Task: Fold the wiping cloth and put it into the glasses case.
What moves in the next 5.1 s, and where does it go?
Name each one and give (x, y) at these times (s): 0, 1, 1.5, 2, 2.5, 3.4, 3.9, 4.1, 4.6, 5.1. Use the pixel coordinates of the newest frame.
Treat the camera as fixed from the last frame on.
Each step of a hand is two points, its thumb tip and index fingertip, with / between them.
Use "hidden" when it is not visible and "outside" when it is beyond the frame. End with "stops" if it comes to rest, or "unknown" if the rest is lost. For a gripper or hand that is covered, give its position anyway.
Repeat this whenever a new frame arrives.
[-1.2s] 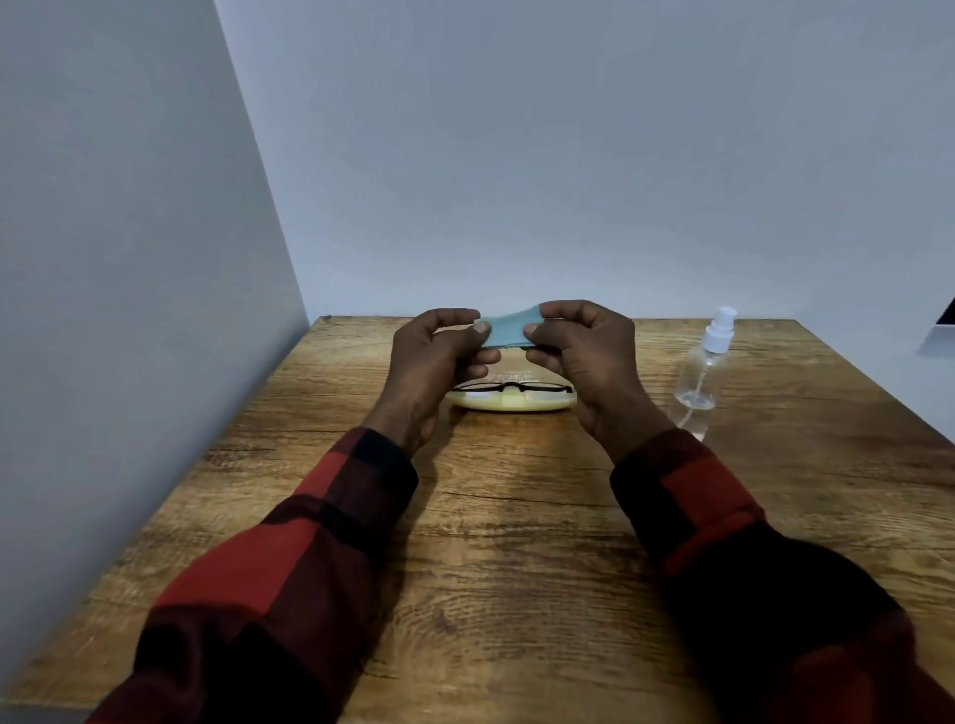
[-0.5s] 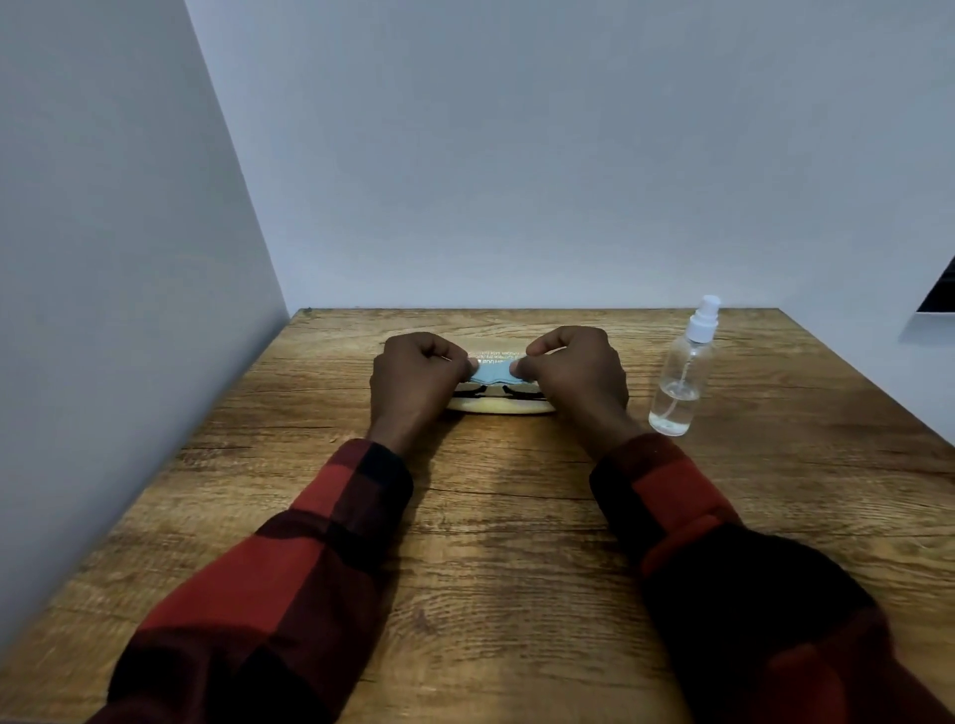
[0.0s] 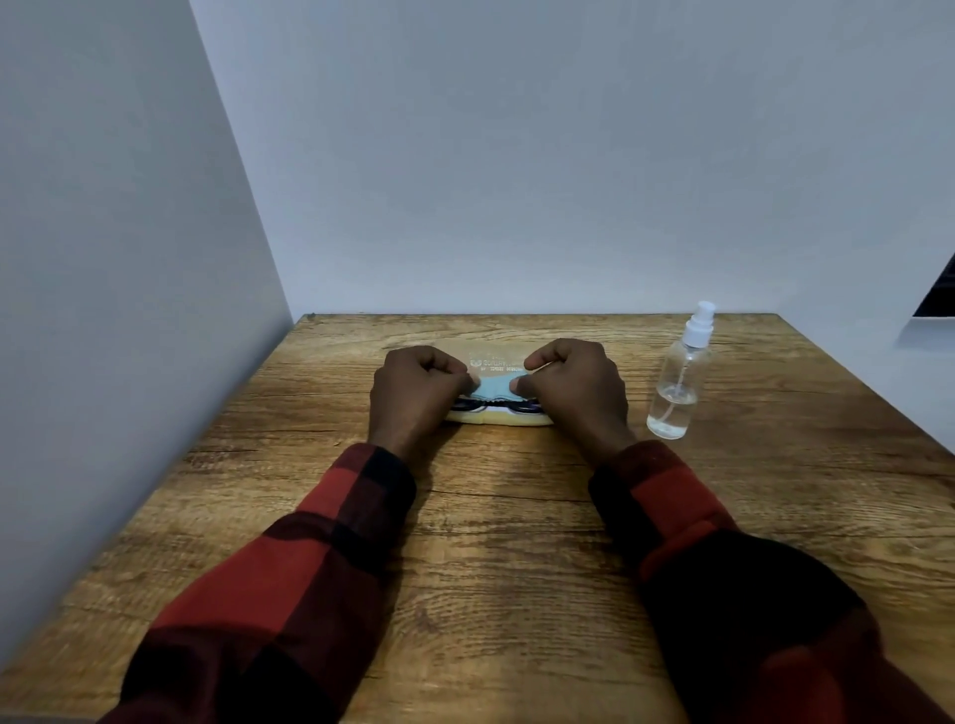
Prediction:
left hand: (476, 380)/(467, 377) (460, 374)/(450, 359) (440, 395)/(443, 370) (442, 399)/(442, 371) (439, 399)/(444, 376) (456, 387)/(444, 375) (458, 394)/(446, 377) (458, 394)/(447, 374) (457, 392)/(443, 372) (455, 377)/(453, 364)
right hand: (511, 385)/(528, 370) (528, 360)/(547, 343) (563, 399)/(562, 367) (562, 401)/(564, 365) (568, 397)/(555, 370) (535, 387)/(547, 373) (533, 398)/(546, 374) (533, 398)/(547, 374) (530, 400)/(544, 374) (522, 402)/(531, 370)

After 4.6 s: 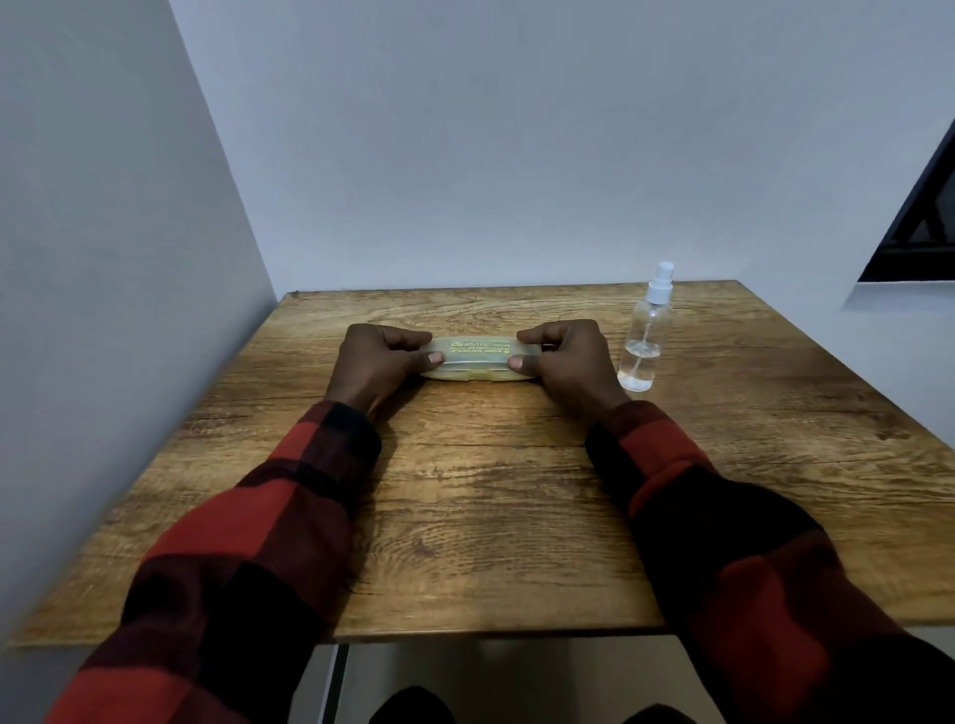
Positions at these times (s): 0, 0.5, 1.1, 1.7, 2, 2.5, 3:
left hand: (442, 355)/(428, 338) (440, 341)/(437, 329) (453, 369)/(447, 320) (451, 355)/(447, 314) (458, 358)/(449, 320) (451, 367)/(445, 332) (455, 367)/(452, 326)
right hand: (510, 360)/(523, 337) (503, 361)/(511, 332) (499, 360)/(490, 322) (503, 357)/(498, 318) (521, 355)/(501, 312) (518, 361)/(499, 320) (514, 368)/(500, 322)

